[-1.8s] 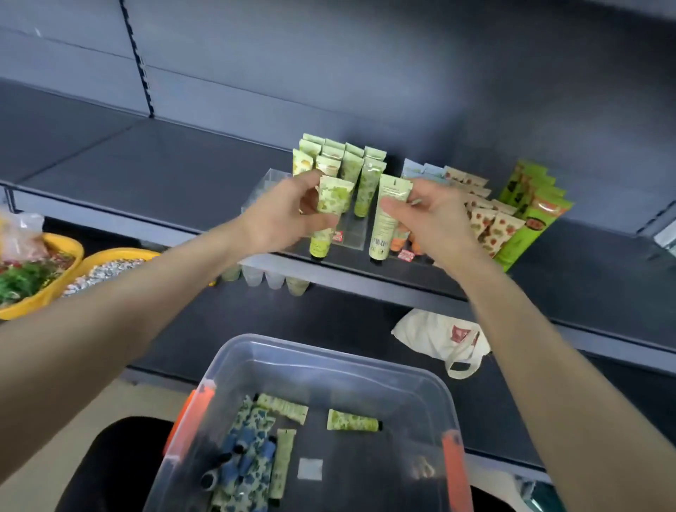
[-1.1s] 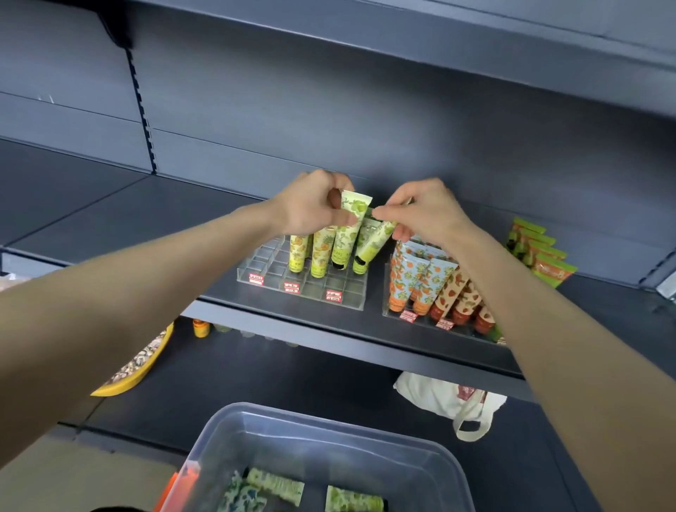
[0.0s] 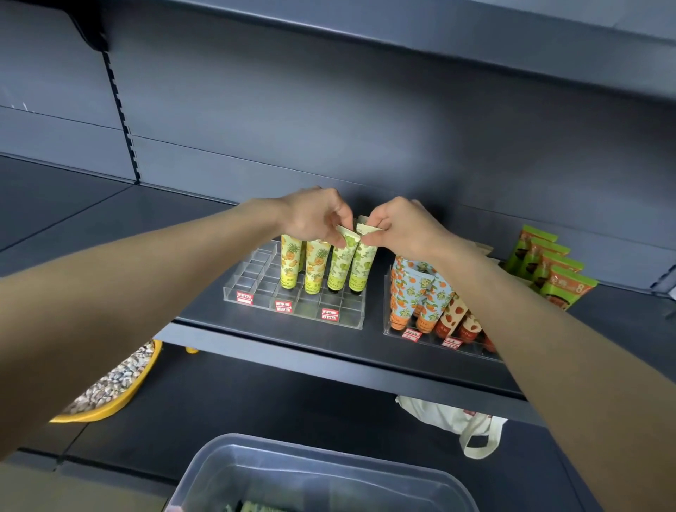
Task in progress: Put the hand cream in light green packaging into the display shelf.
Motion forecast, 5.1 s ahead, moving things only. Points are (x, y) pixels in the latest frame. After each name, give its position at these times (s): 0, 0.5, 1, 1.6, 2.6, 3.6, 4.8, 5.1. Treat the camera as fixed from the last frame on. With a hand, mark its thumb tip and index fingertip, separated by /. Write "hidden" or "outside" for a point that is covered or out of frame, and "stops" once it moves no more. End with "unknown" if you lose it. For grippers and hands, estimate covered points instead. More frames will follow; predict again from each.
light green hand cream tube: (342, 260) (337, 266) (338, 267) (335, 274) (335, 274) (335, 274) hidden hidden
light green hand cream tube: hidden hidden hidden hidden outside (297, 498) (332, 274) (334, 284)
light green hand cream tube: outside outside outside outside outside (367, 510) (361, 278) (358, 287)
left hand: (348, 247)/(352, 238) (347, 248)/(351, 242) (349, 243)/(350, 240) (334, 278)/(342, 269) outside (310, 488)/(307, 495) (337, 257)/(341, 249) (337, 258)/(340, 257)
right hand: (360, 239)/(362, 232) (358, 249)/(358, 243) (360, 250)/(357, 244) (376, 286)/(368, 277) outside (346, 481)/(342, 468) (365, 254)/(365, 243) (367, 260)/(362, 257)

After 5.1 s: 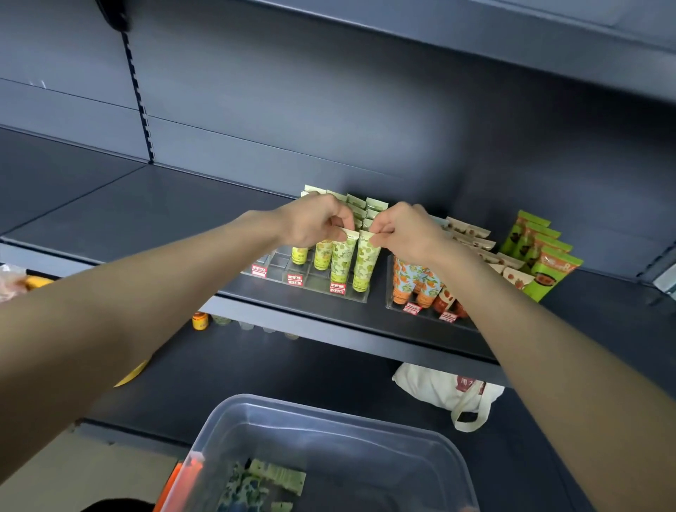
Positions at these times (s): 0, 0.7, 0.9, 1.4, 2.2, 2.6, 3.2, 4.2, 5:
yellow-green pineapple hand cream tube: (281, 508) (281, 508) (281, 508) (281, 508) outside outside (280, 356) (301, 238) (297, 245)
yellow-green pineapple hand cream tube: (277, 475) (277, 475) (277, 475) (277, 475) (274, 483) (311, 494) (332, 362) (322, 240) (322, 252)
left hand: (346, 235)/(349, 234) (349, 235)/(354, 228) (345, 224)/(349, 213) (287, 420)/(288, 413) outside/(272, 498) outside (285, 361)/(283, 351) (301, 229)/(305, 225) (298, 231)/(301, 230)
right hand: (374, 237)/(369, 235) (378, 240)/(370, 232) (379, 234)/(370, 223) (338, 404)/(327, 397) (282, 496)/(289, 478) (321, 494)/(321, 497) (336, 355)/(346, 369) (316, 213)/(318, 209) (316, 222)/(321, 227)

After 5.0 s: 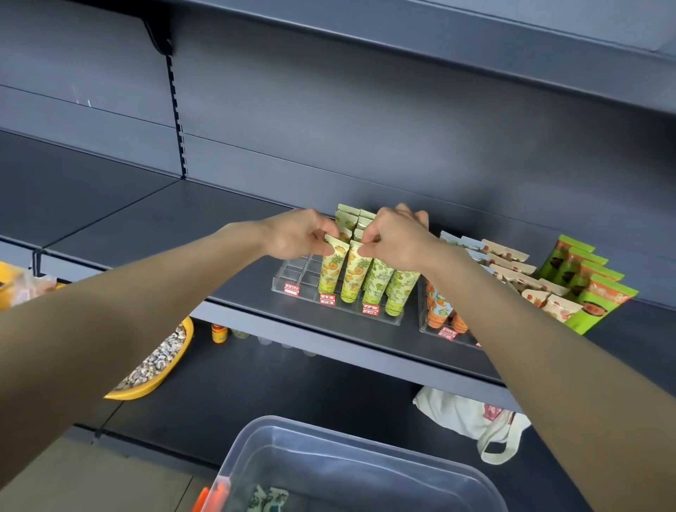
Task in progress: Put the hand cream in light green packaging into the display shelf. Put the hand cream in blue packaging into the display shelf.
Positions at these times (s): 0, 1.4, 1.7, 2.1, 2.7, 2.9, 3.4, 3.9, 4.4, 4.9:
blueberry print hand cream tube: hidden hidden outside outside (286, 472) (282, 381) (283, 202) (301, 206) (305, 222) (305, 224)
blueberry print hand cream tube: hidden hidden hidden outside (349, 472) (356, 384) (330, 180) (325, 206) (327, 227) (326, 229)
left hand: (335, 251)/(339, 250) outside outside outside (305, 464)/(300, 468) (293, 382)/(287, 381) (290, 200)/(283, 186) (302, 194)/(305, 191) (306, 207)/(310, 208) (304, 201)/(309, 206)
right hand: (354, 243)/(358, 248) outside outside outside (342, 465)/(340, 462) (349, 382)/(360, 369) (328, 168)/(338, 154) (321, 187)/(324, 183) (319, 203)/(323, 202) (320, 201)/(324, 199)

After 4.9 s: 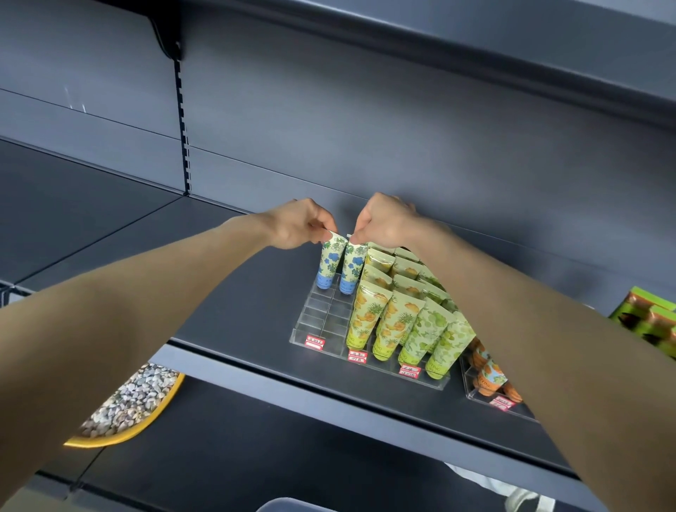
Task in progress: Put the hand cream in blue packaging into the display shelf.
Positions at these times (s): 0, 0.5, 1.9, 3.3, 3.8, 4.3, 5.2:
blueberry print hand cream tube: (352, 265) (353, 265) hidden (355, 281) (355, 281) (355, 281) hidden
blueberry print hand cream tube: hidden hidden outside outside (306, 303) (324, 255) (326, 277)
blueberry print hand cream tube: hidden hidden outside outside (399, 302) (350, 243) (350, 283)
left hand: (330, 235)/(334, 240) (332, 231)/(336, 230) outside outside (314, 290)/(316, 271) (330, 236)/(335, 227) (328, 251)/(336, 251)
right hand: (349, 235)/(352, 231) (357, 232)/(357, 230) outside outside (375, 278)/(387, 278) (347, 223)/(355, 215) (346, 253)/(349, 245)

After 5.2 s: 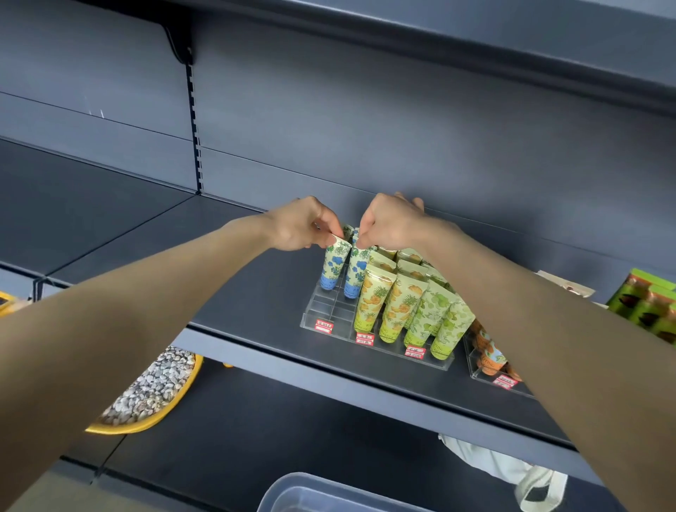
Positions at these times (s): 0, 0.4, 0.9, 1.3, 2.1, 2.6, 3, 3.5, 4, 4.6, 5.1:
blueberry print hand cream tube: outside outside outside outside outside outside (347, 506) (324, 286) (332, 268) (328, 278) (328, 277)
blueberry print hand cream tube: outside outside outside outside outside outside outside (382, 279) (356, 270) (351, 282) (351, 283)
left hand: (335, 239)/(343, 240) (334, 237)/(341, 238) (347, 239)/(352, 230) outside/(356, 506) outside outside (339, 443)/(336, 439) (324, 263)/(324, 247) (335, 248)/(339, 241) (330, 248)/(336, 251) (330, 247)/(334, 242)
right hand: (353, 241)/(355, 234) (350, 242)/(355, 236) (394, 238)/(384, 237) outside/(407, 495) outside outside (412, 462)/(416, 449) (379, 240)/(377, 232) (358, 241)/(356, 236) (352, 243)/(347, 244) (356, 245)/(349, 247)

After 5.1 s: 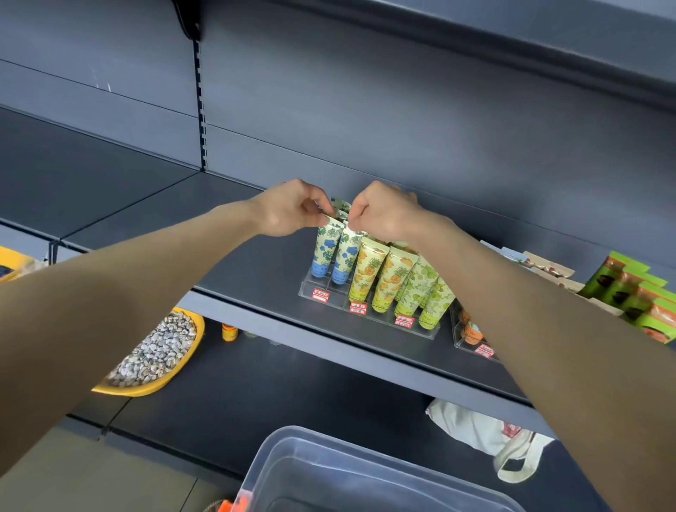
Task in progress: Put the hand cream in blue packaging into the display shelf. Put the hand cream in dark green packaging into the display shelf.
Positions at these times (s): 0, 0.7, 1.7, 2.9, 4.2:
blueberry print hand cream tube: (325, 248) (336, 267) (336, 267) (336, 267) hidden
blueberry print hand cream tube: (346, 254) (359, 274) (359, 274) (359, 274) hidden
blueberry print hand cream tube: outside outside outside (335, 448) (319, 260)
blueberry print hand cream tube: outside outside outside (398, 445) (344, 266)
left hand: (328, 220)/(332, 216) (344, 394)/(350, 379) outside (338, 413)/(328, 416) (323, 245)/(329, 246)
right hand: (353, 219)/(346, 222) (395, 385)/(384, 370) outside (405, 415)/(395, 404) (347, 232)/(341, 232)

